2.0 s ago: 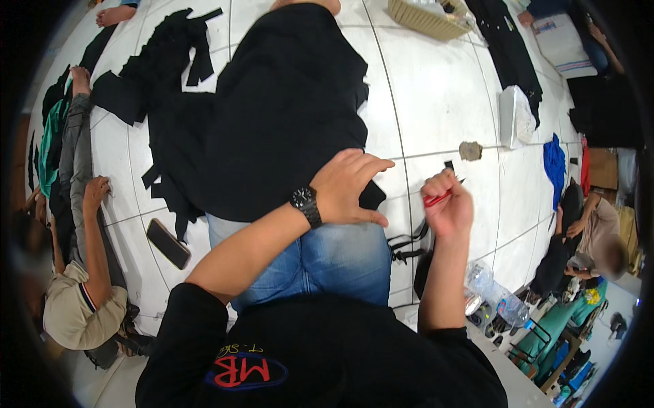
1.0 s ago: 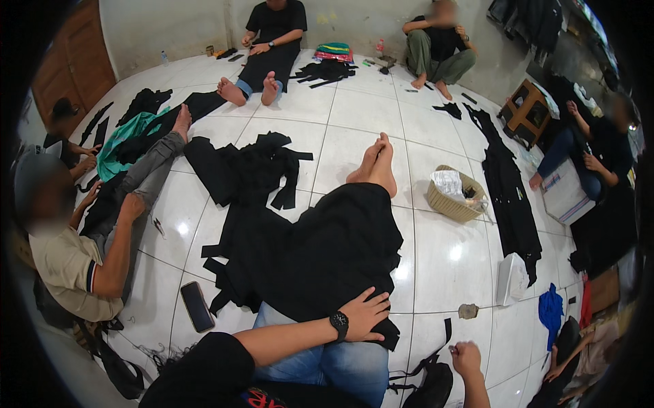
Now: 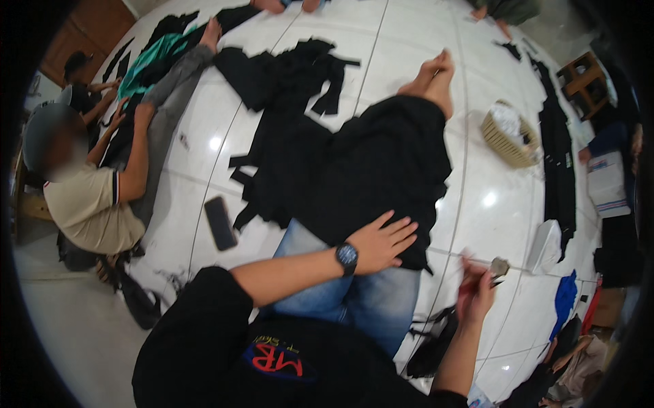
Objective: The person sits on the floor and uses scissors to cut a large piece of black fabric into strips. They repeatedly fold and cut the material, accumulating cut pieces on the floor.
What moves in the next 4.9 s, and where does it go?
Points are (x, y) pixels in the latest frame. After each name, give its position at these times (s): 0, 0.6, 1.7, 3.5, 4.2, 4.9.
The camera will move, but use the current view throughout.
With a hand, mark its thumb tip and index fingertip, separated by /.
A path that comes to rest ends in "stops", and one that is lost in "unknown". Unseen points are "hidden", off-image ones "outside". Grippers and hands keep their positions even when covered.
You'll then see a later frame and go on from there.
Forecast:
red thread snips: (477, 286) (475, 289) (502, 304) (485, 321) (481, 323) (464, 317)
left hand: (399, 261)/(414, 237) (400, 260)/(416, 241) (398, 260)/(414, 241) (383, 258)/(393, 238) (379, 254)/(390, 233) (377, 256)/(390, 236)
right hand: (491, 272)/(477, 269) (468, 274)/(461, 276) (492, 302)/(493, 290) (475, 316)/(480, 326) (478, 315)/(484, 323) (463, 312)/(468, 318)

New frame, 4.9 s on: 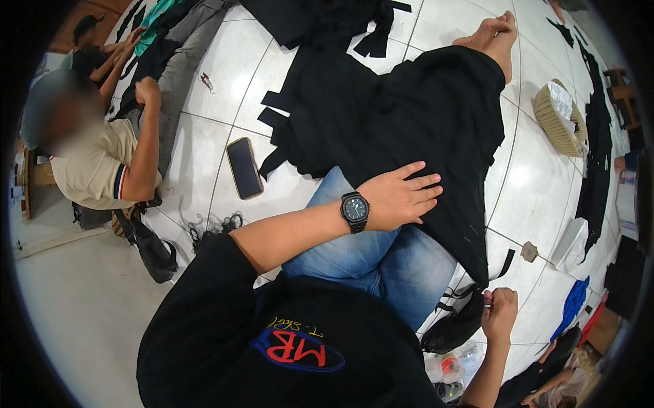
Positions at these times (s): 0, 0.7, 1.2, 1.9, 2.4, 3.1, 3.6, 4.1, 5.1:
red thread snips: (489, 300) (501, 267) (503, 323) (492, 284) (497, 314) (501, 292) (505, 268) (383, 274) (467, 274)
left hand: (419, 221)/(435, 200) (412, 221)/(427, 193) (411, 220)/(428, 198) (368, 182)/(359, 128) (377, 196)/(363, 132) (380, 223)/(397, 199) (258, 157)/(232, 127) (284, 200)/(281, 198) (326, 198)/(334, 181)
right hand: (489, 295)/(493, 302) (498, 259)/(505, 254) (504, 313)/(505, 324) (492, 278)/(497, 278) (497, 305)/(499, 314) (550, 340)/(542, 341) (527, 250)/(516, 226) (368, 249)/(341, 247) (471, 251)/(463, 262)

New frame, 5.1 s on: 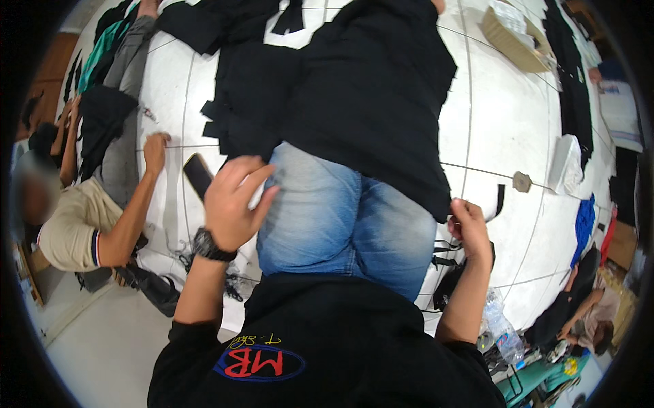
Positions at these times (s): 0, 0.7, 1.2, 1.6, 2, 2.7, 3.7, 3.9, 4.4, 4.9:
large black fabric piece: (363, 102) (372, 113) (377, 109) (375, 110) (378, 109) (382, 112) (362, 110) (357, 103) stops
red thread snips: (457, 223) (448, 232) (447, 225) (447, 224) (462, 221) (486, 231) (455, 241) (461, 244) (477, 250) (458, 228)
left hand: (271, 187)/(271, 168) (351, 163)/(367, 153) (443, 208)/(439, 203) (446, 191)/(440, 186) (449, 192)/(443, 186) (445, 222)/(461, 184) (428, 215)/(440, 188) (430, 216)/(441, 187) (428, 212)/(440, 184) (413, 203)/(428, 171)
right hand: (454, 199)/(449, 211) (430, 224)/(433, 220) (428, 220)/(429, 221) (429, 211)/(427, 213) (441, 206)/(441, 207) (501, 215)/(499, 214) (457, 237)/(459, 234) (494, 247)/(496, 257) (477, 243)/(482, 247) (456, 220)/(463, 216)

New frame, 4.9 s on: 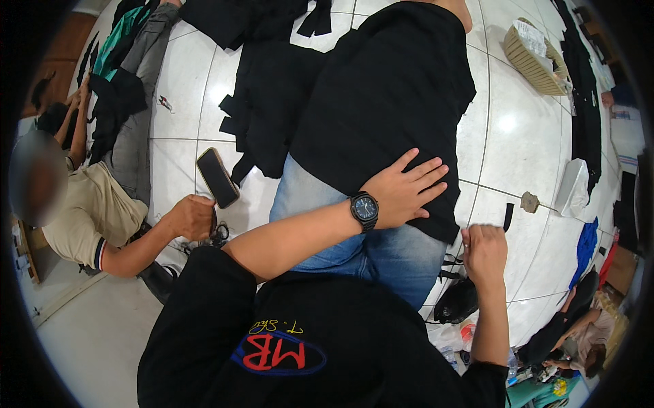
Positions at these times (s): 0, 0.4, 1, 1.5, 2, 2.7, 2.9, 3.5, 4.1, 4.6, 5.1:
large black fabric piece: (378, 112) (378, 113) (377, 114) (379, 116) (389, 125) (389, 125) (389, 125) (407, 139) (412, 126) stops
red thread snips: (467, 243) (480, 283) (488, 277) (495, 272) (471, 267) (479, 246) (482, 248) (482, 271) (464, 257) (459, 248) (456, 232)
left hand: (427, 216)/(444, 186) (425, 218)/(444, 185) (409, 203)/(429, 177) (403, 195)/(419, 174) (406, 230)/(420, 197) (210, 275)/(210, 271) (197, 273)/(196, 272) (366, 153)/(366, 105) (458, 233)/(451, 226) (475, 185)/(467, 180) (476, 183)/(467, 180)
right hand: (466, 236)/(473, 231) (477, 268)/(470, 284) (481, 267)/(484, 279) (493, 261)/(500, 269) (498, 246)/(476, 215) (466, 235)/(462, 235) (476, 229)/(473, 236) (489, 246)/(483, 245) (447, 241)/(446, 253) (440, 242)/(448, 228) (436, 222)/(437, 227)

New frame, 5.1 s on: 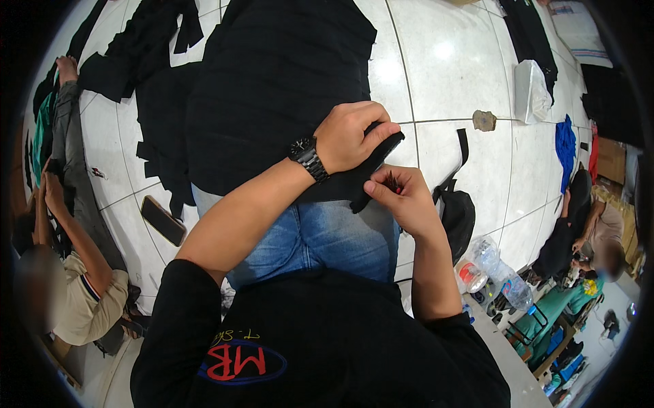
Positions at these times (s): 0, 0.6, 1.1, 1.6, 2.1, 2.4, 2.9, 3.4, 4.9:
red thread snips: (393, 187) (398, 180) (389, 183) (397, 176) (399, 182) (401, 183) (409, 183) (395, 213) (398, 183)
left hand: (394, 125)/(384, 125) (391, 114)/(379, 114) (391, 116)/(379, 116) (393, 119)/(381, 119) (393, 120)/(381, 120) (393, 119)/(381, 120) (390, 120)/(379, 118) (393, 105)/(380, 106) (394, 117)/(383, 113)
right hand: (365, 185)/(370, 188) (367, 182)/(368, 169) (358, 184)/(365, 180) (365, 178)/(367, 172) (372, 170)/(373, 170) (375, 173)/(377, 172) (391, 171)/(390, 172) (372, 208)/(374, 209) (374, 171)/(375, 174)

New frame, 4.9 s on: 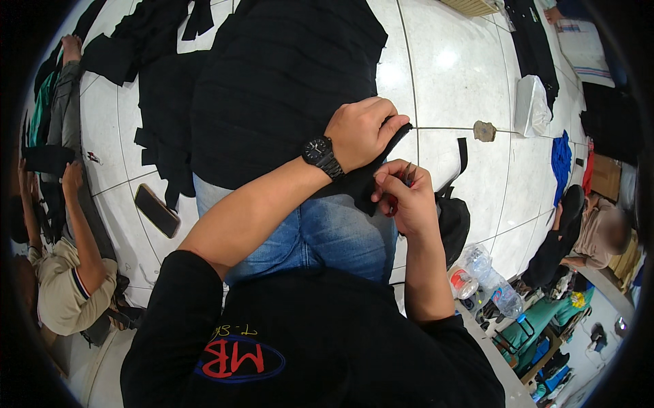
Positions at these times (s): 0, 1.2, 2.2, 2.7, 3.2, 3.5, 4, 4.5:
large black fabric piece: (286, 104) (269, 88) (279, 88) (260, 88) (269, 91) (276, 85) (284, 84) (289, 85)
red thread snips: (401, 187) (435, 202) (449, 216) (489, 210) (443, 212) (473, 219) (510, 232) (524, 237)
left hand: (402, 122)/(390, 117) (345, 176)/(346, 133) (330, 166)/(344, 139) (328, 179)/(320, 131) (321, 169)/(321, 138) stops
right hand: (378, 174)/(378, 177) (458, 171)/(451, 176) (439, 205)/(452, 215) (518, 180)/(497, 189) (432, 201)/(444, 208) (466, 209)/(475, 218) (508, 217)/(513, 227) (525, 225)/(529, 235)

